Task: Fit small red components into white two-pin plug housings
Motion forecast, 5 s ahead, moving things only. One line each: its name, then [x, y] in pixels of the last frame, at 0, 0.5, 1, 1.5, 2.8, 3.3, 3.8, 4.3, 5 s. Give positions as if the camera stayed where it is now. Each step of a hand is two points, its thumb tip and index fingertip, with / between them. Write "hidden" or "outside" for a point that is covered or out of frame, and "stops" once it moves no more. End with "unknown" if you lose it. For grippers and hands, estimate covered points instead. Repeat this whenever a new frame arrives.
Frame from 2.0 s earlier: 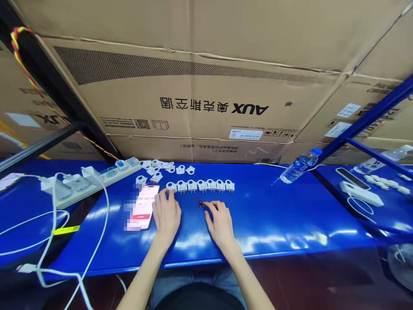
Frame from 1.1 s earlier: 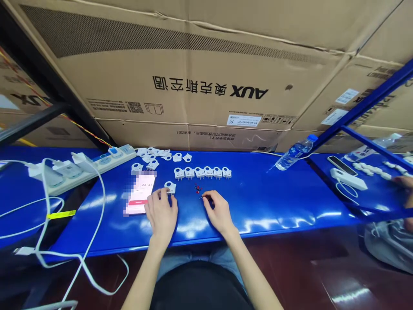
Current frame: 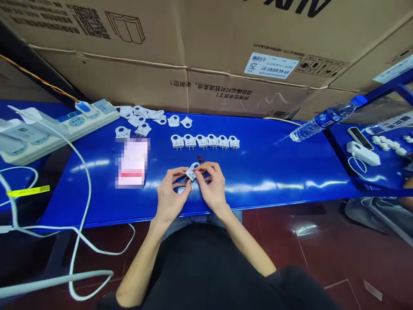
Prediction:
white two-pin plug housing: [192, 172] [194, 174] [194, 176] [196, 172] [164, 144] stops
white two-pin plug housing: [177, 141] [177, 141] [177, 141] [177, 141] [177, 141] [180, 149] [200, 166] [203, 170] [197, 166]
left hand: [192, 180]/[187, 173] [192, 182]/[188, 176] [194, 184]/[189, 176] [195, 181]/[192, 173] [169, 147]/[163, 139] [178, 156]/[178, 151] [193, 174]/[197, 170] [196, 177]/[203, 172] [192, 173]/[195, 168]
right hand: [198, 171]/[195, 171] [198, 171]/[197, 171] [197, 174]/[195, 172] [199, 173]/[197, 164] [211, 173]/[203, 158] [208, 171]/[204, 168] stops

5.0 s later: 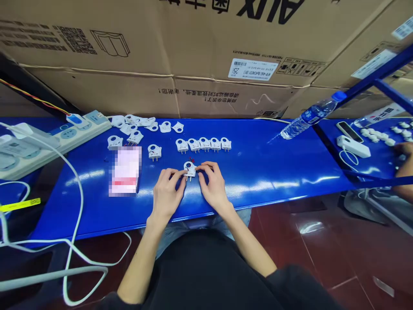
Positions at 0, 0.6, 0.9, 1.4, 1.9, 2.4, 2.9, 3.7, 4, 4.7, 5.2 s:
white two-pin plug housing: [190, 170] [188, 169] [187, 169] [176, 165] [176, 167] [169, 165] [169, 161] [168, 153] [166, 150] stops
small red component: hidden hidden hidden hidden hidden [181, 162] [193, 174] [192, 175] [191, 174] [188, 179] [189, 176]
left hand: [184, 176]/[187, 172] [181, 175]/[182, 167] [183, 176]/[186, 170] [174, 173]/[176, 168] [174, 175]/[176, 171] [169, 173]/[171, 169] [173, 172]/[172, 162] [179, 171]/[173, 156] [179, 167]/[171, 152] [174, 168]/[166, 156] [182, 168]/[179, 152]
right hand: [202, 173]/[195, 169] [194, 177]/[192, 172] [194, 177]/[192, 172] [197, 177]/[192, 166] [196, 178]/[187, 162] [188, 174]/[180, 162] [193, 177]/[193, 175] [193, 176]/[192, 176] [194, 177]/[192, 176] [188, 181]/[185, 181] [191, 178]/[187, 177]

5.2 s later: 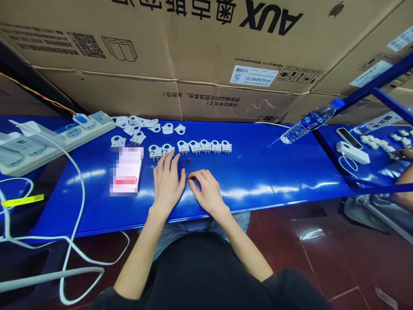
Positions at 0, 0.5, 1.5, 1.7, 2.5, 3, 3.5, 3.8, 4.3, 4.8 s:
white two-pin plug housing: [183, 146] [183, 147] [189, 164] [189, 164] [199, 169] [200, 168] [202, 170] [202, 171] [200, 170] [184, 163]
small red component: [189, 177] [193, 175] [201, 173] [200, 172] [201, 171] [201, 171] hidden hidden hidden hidden
left hand: [183, 169]/[181, 153] [181, 164]/[188, 148] [185, 171]/[187, 166] [185, 172]/[188, 166] [193, 177]/[198, 172] [192, 177]/[198, 171] [194, 179]/[200, 173] [193, 179]/[201, 173] [194, 178]/[200, 173] [180, 170]/[182, 165]
right hand: [191, 179]/[187, 179] [198, 176]/[194, 174] [204, 174]/[201, 173] [204, 173]/[200, 172] [205, 173]/[201, 172] [206, 172]/[203, 171] [204, 171]/[203, 170] [203, 171]/[202, 171] [207, 172]/[201, 167] [206, 173]/[201, 168]

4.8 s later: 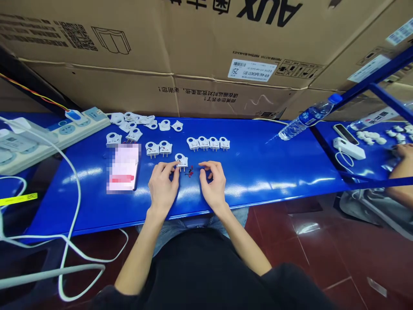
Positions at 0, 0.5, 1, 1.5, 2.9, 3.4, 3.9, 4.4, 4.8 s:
white two-pin plug housing: [181, 160] [183, 158] [179, 147] stops
white two-pin plug housing: [192, 143] [192, 143] [192, 143] [192, 143] [190, 160] [185, 156] [187, 157] [202, 164] [204, 166]
left hand: [177, 167]/[179, 162] [178, 168]/[182, 164] [180, 162]/[181, 150] [179, 159]/[178, 149] [186, 168]/[188, 161] [182, 164]/[183, 159] [182, 164]/[184, 159] [195, 172]/[201, 167] [197, 172]/[204, 169]

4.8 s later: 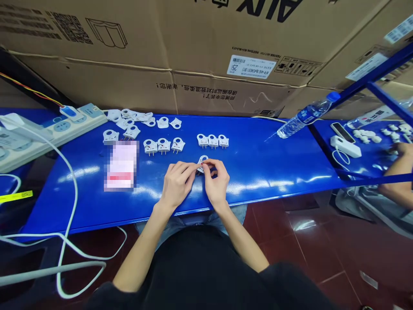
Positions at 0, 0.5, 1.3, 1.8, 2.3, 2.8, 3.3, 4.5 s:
white two-pin plug housing: [203, 164] [201, 161] [192, 158] [188, 146] stops
white two-pin plug housing: [203, 139] [203, 139] [203, 139] [203, 139] [201, 139] [203, 153] [197, 167] [195, 168]
left hand: [196, 170]/[202, 167] [193, 168]/[198, 164] [186, 166]/[188, 159] [182, 167]/[183, 160] [184, 166]/[185, 164] [182, 175]/[184, 173] [182, 176]/[187, 176] [186, 172]/[188, 171]
right hand: [206, 164]/[203, 163] [209, 165]/[205, 158] [197, 164]/[195, 160] [194, 152]/[192, 148] [200, 149]/[197, 140] [207, 163]/[204, 156] [202, 173]/[199, 169] [200, 175]/[197, 171]

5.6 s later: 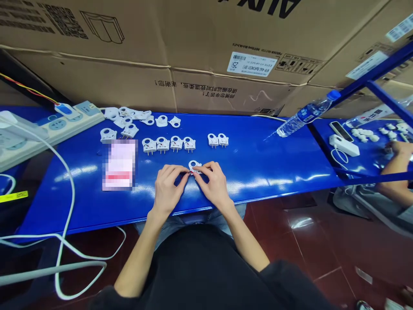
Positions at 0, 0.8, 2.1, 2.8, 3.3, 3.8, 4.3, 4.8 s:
right hand: [195, 172]/[192, 167] [198, 171]/[195, 170] [207, 168]/[200, 165] [198, 173]/[196, 169] stops

